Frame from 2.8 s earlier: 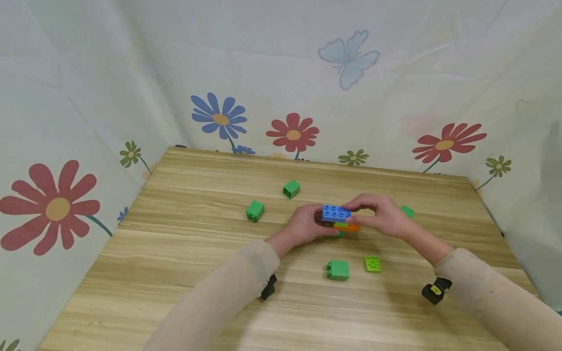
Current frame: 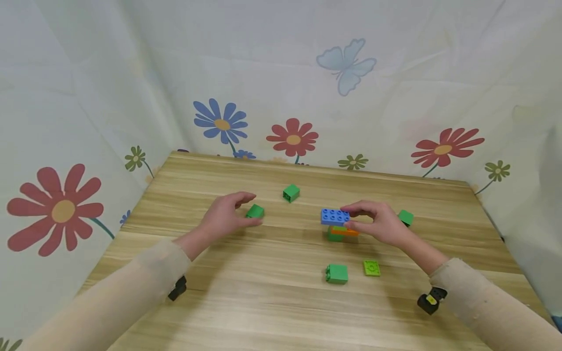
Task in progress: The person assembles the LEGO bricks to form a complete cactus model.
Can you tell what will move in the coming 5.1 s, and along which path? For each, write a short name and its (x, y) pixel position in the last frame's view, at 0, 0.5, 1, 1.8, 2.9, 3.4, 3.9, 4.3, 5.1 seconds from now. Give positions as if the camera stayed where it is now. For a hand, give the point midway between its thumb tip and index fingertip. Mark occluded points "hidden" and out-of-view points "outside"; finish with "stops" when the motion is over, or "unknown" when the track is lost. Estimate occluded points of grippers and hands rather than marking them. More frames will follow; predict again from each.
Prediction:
green square LEGO brick: (255, 213) (255, 213) (253, 214) (255, 212) (259, 218) (259, 222) (264, 224) (266, 225) (269, 224)
left hand: (254, 208) (249, 213) (251, 214) (250, 213) (254, 216) (255, 220) (260, 222) (264, 222) (270, 223)

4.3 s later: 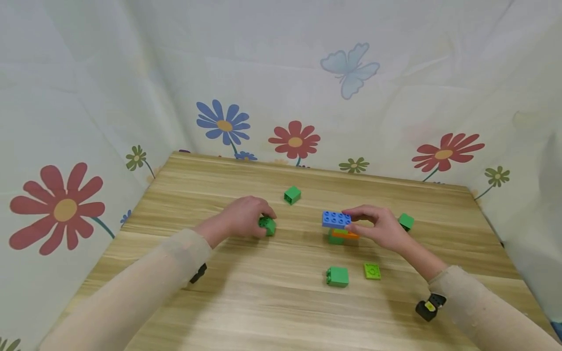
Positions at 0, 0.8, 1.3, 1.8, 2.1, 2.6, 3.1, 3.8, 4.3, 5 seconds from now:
green square LEGO brick: (268, 226) (271, 226) (271, 227) (271, 227) (271, 226) (292, 209) (317, 205) (324, 206) stops
left hand: (265, 223) (271, 224) (266, 219) (267, 225) (268, 224) (288, 208) (312, 204) (319, 206) stops

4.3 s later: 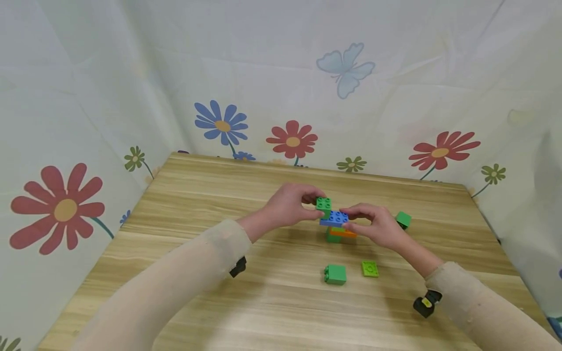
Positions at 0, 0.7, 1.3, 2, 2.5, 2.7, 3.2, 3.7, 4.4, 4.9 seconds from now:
left hand: (319, 207) (318, 208) (319, 209) (319, 211) (319, 212) (314, 211) (302, 214) (306, 225) (321, 228) (328, 228)
right hand: (335, 218) (335, 217) (335, 217) (336, 217) (336, 217) (336, 217) (335, 218) (335, 220) (336, 218) (350, 220)

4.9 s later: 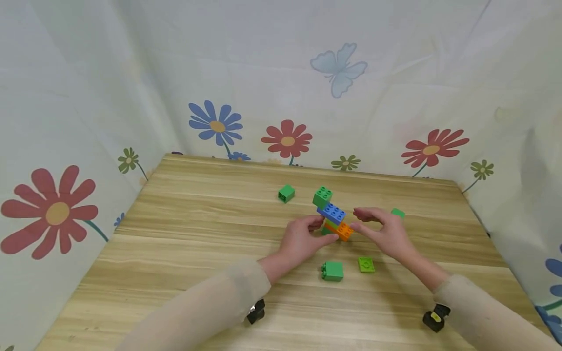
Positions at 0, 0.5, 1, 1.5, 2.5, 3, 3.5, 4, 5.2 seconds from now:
lime green flat LEGO plate: (366, 265) (366, 265) (366, 265) (366, 265) (365, 263) (364, 260) (368, 254) stops
right hand: (346, 218) (356, 221) (358, 226) (357, 244) (358, 260) (356, 261) (358, 252) stops

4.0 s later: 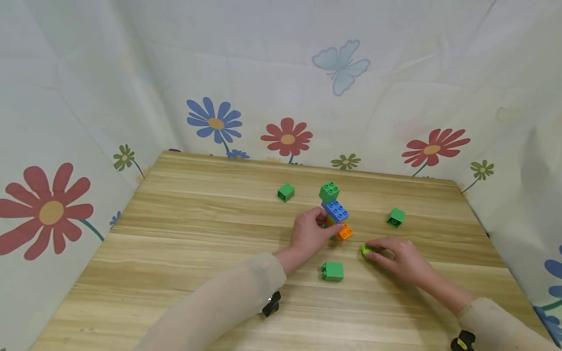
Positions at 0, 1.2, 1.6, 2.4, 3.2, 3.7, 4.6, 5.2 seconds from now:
lime green flat LEGO plate: (366, 251) (367, 251) (367, 251) (365, 244) (365, 241) stops
right hand: (358, 249) (360, 250) (363, 250) (361, 244) (365, 238) (367, 234) (359, 238) (357, 238)

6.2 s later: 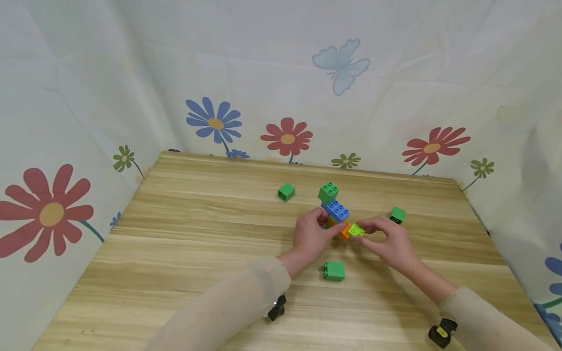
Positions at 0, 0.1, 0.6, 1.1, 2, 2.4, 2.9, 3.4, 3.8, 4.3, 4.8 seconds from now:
right hand: (350, 230) (349, 231) (346, 232) (346, 232) (345, 230) (345, 230) (342, 231) (348, 231) (345, 244) (330, 265) (324, 269)

